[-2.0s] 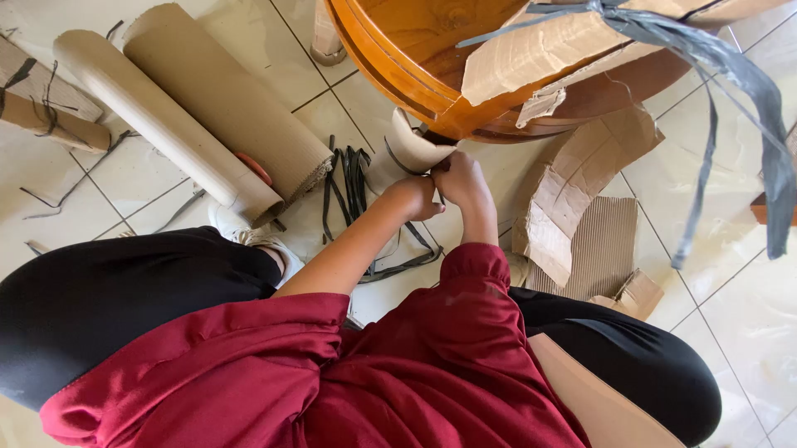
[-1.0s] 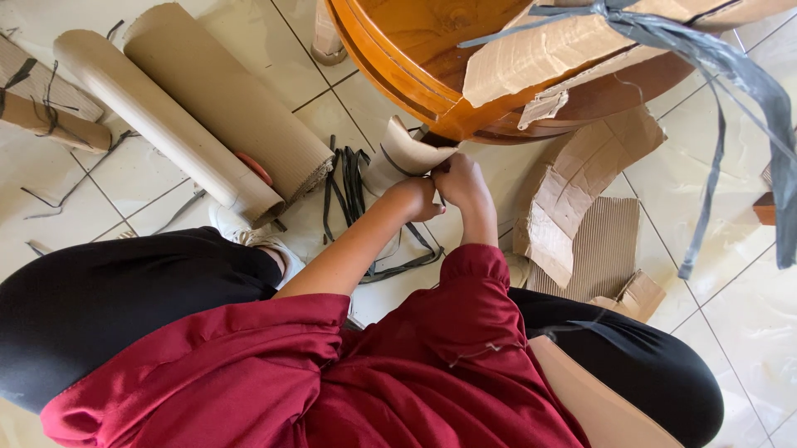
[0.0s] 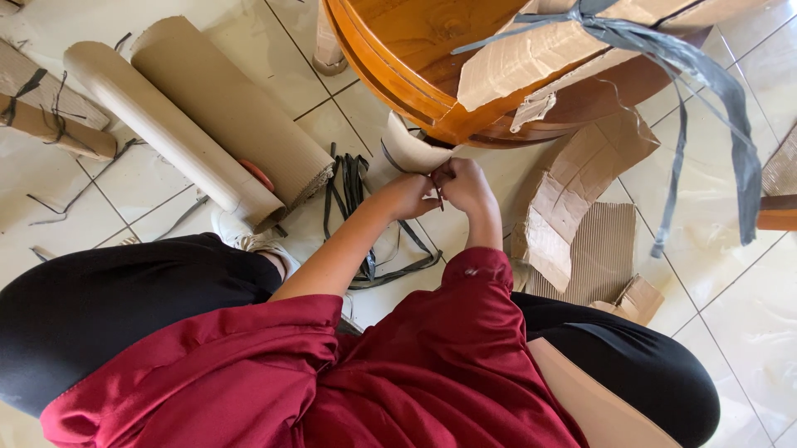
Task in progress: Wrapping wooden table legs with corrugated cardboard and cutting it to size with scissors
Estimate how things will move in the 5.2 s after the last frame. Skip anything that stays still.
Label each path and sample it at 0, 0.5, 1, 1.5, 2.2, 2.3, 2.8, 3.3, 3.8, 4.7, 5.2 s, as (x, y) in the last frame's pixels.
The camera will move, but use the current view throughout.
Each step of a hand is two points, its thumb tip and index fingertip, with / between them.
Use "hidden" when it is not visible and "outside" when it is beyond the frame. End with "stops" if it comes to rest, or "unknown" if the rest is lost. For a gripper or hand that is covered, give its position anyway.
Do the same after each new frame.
corrugated cardboard sleeve: (402, 153) (404, 153) (410, 152) (410, 152) (410, 152) (410, 152) (410, 152) (418, 157) (414, 162) (412, 166) (414, 170)
short black raffia string: (400, 169) (400, 169) (412, 170) (424, 186) (387, 121) (384, 114) (396, 116) hidden hidden hidden hidden
left hand: (439, 206)/(430, 201) (443, 204)/(425, 202) (440, 199)/(429, 201) (441, 203)/(425, 193) (384, 135)/(382, 146) (382, 125)/(374, 128) (394, 117)/(397, 117) (409, 124)/(412, 130) (411, 130)/(418, 137) (397, 138)/(398, 144) (386, 157)/(385, 155)
right hand: (441, 178)/(437, 178) (437, 177)/(434, 181) (432, 168)/(434, 173) (426, 179)/(426, 176) (426, 192)/(426, 190) (435, 184)/(435, 180) (458, 154)/(452, 149) (445, 142)/(444, 133) (444, 145)/(445, 139) (440, 150)/(448, 149) (440, 164)/(446, 169)

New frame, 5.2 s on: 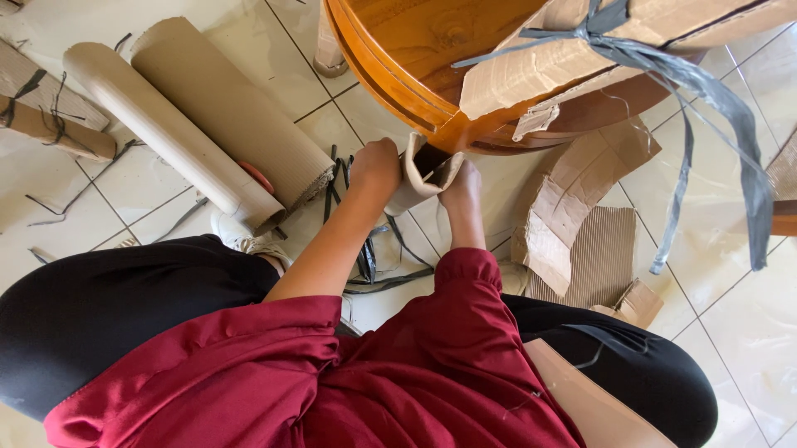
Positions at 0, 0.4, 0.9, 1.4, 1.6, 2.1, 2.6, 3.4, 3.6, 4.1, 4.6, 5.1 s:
corrugated cardboard sleeve: (416, 183) (414, 176) (416, 170) (422, 162) (420, 161) (421, 154) (421, 149) (419, 152) (419, 150) (418, 150) (418, 142) (418, 138)
short black raffia string: hidden (394, 146) (422, 207) (412, 203) (411, 197) (416, 189) (417, 178) (431, 188) (427, 186) (414, 185) (411, 178) (411, 173)
left hand: (386, 166)/(385, 165) (396, 159)/(395, 152) (401, 159)/(391, 164) (406, 158)/(400, 166) (397, 152)/(395, 160) (400, 154)/(398, 161) (402, 151)/(404, 158) (404, 163)/(410, 165) (403, 159)/(410, 164) (397, 160)/(401, 174) (401, 157)/(407, 167) (405, 154)/(408, 157)
right hand: (440, 173)/(447, 178) (441, 161)/(436, 174) (449, 159)/(449, 165) (451, 164)/(455, 167) (453, 164)/(455, 164) (455, 157)/(456, 161) (460, 143)/(458, 154) (466, 145)/(462, 153) (462, 147)/(460, 153) (448, 158)/(448, 161) (427, 162)/(444, 150) (411, 151)/(429, 163)

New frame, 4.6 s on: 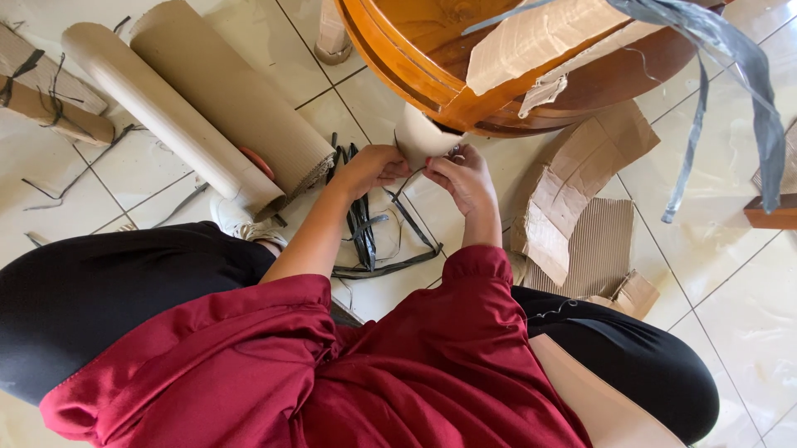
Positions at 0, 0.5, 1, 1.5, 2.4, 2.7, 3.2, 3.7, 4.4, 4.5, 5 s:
corrugated cardboard sleeve: (420, 141) (420, 137) (423, 140) (426, 145) (426, 145) (420, 157) (413, 169) (416, 163) (426, 147) (427, 148) (427, 141)
short black raffia string: (411, 177) (411, 172) (419, 166) (424, 175) (439, 188) (447, 164) hidden hidden (429, 166) (434, 167) (441, 169)
left hand: (401, 155)/(407, 165) (406, 152)/(408, 155) (415, 167)/(415, 168) (424, 186)/(428, 197) (429, 157)/(418, 119) (417, 140)/(422, 131) (413, 152)/(419, 116) (416, 147)/(406, 137) (426, 163)/(430, 165) (429, 165)/(432, 169) (431, 155)/(438, 161)
right hand: (428, 161)/(445, 149) (412, 149)/(430, 162) (439, 163)/(432, 166) (434, 172)/(427, 181) (456, 153)/(453, 153) (461, 155)/(448, 159) (475, 147)/(464, 147) (460, 152)/(454, 146) (444, 154)/(442, 151) (425, 163)/(437, 152) (440, 178)/(432, 183)

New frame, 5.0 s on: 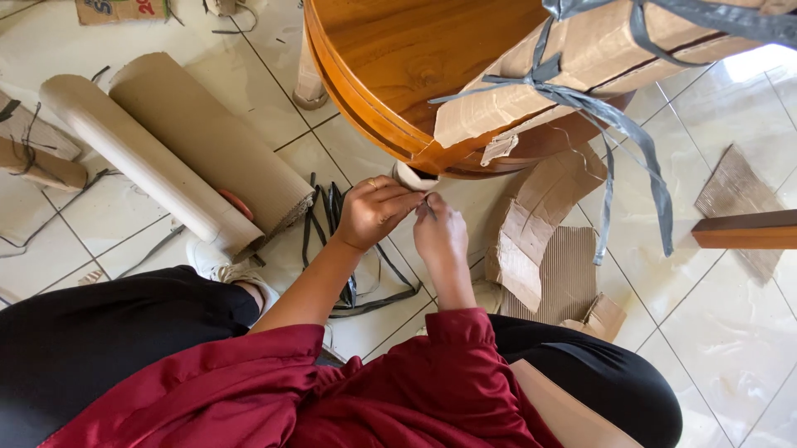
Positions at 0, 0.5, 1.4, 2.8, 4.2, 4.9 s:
left hand: (416, 192)/(423, 197) (421, 195)/(427, 199) (423, 203)/(413, 204) (414, 196)/(412, 196) (420, 213)/(412, 215) (419, 211)/(412, 213)
right hand: (424, 210)/(417, 214) (429, 210)/(422, 218) (435, 186)/(435, 192) (425, 198)/(427, 199) (416, 198)/(433, 194) (423, 200)/(431, 197)

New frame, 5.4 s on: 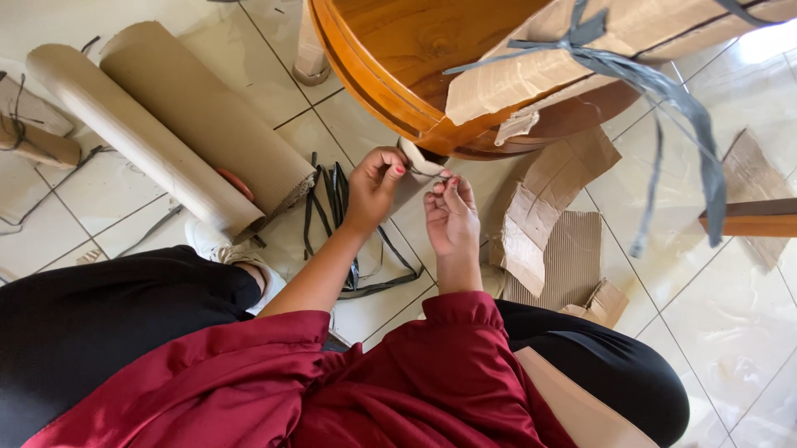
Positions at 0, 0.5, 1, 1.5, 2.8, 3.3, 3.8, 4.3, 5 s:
short black raffia string: (425, 174) (425, 176) (433, 175) (437, 176) (444, 169) (457, 175) (448, 168) (446, 175) (443, 176)
left hand: (406, 161)/(405, 170) (396, 154)/(402, 164) (416, 171)/(417, 181) (416, 192)/(424, 189) (435, 193)/(436, 187) (445, 193)/(449, 183) (441, 178)/(445, 177) (438, 182)/(441, 183) (432, 171)/(435, 171)
right hand: (456, 178)/(456, 176) (446, 182)/(440, 186) (457, 165)/(463, 160) (456, 164)/(468, 165) (463, 161)/(471, 167) (469, 172)/(473, 175) (441, 183)/(446, 175) (439, 191)/(445, 179) (447, 178)/(439, 184)

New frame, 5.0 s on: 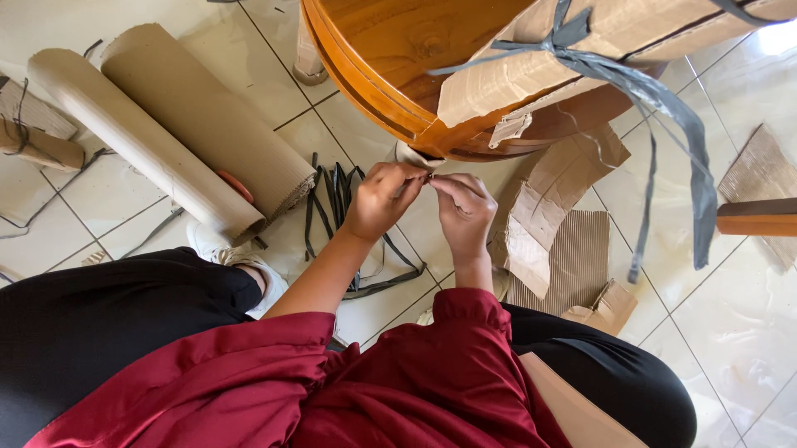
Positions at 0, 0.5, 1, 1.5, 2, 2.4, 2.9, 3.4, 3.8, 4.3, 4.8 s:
short black raffia string: (428, 175) (430, 176) (419, 177) (413, 177) (405, 178) stops
bundle of black raffia strips: (336, 204) (336, 204) (336, 204) (336, 204) (336, 204) (341, 227) (367, 229) (371, 250) (361, 250) stops
left hand: (421, 171)/(423, 171) (426, 171)/(430, 167) (417, 182)/(395, 166) (410, 186)/(387, 171) (370, 175)/(362, 169) (347, 257)/(356, 232) (376, 243)/(383, 233) (354, 174)/(352, 165) (356, 61)/(345, 28) (481, 64)/outside (483, 57)/(498, 65)
right hand: (437, 177)/(428, 184) (439, 178)/(422, 185) (429, 179)/(422, 183) (421, 185)/(429, 178) (447, 182)/(444, 185) (369, 276)/(374, 250) (389, 238)/(392, 224) (508, 202)/(514, 199) (495, 110)/(507, 110) (487, 188)/(483, 198) (512, 200)/(523, 194)

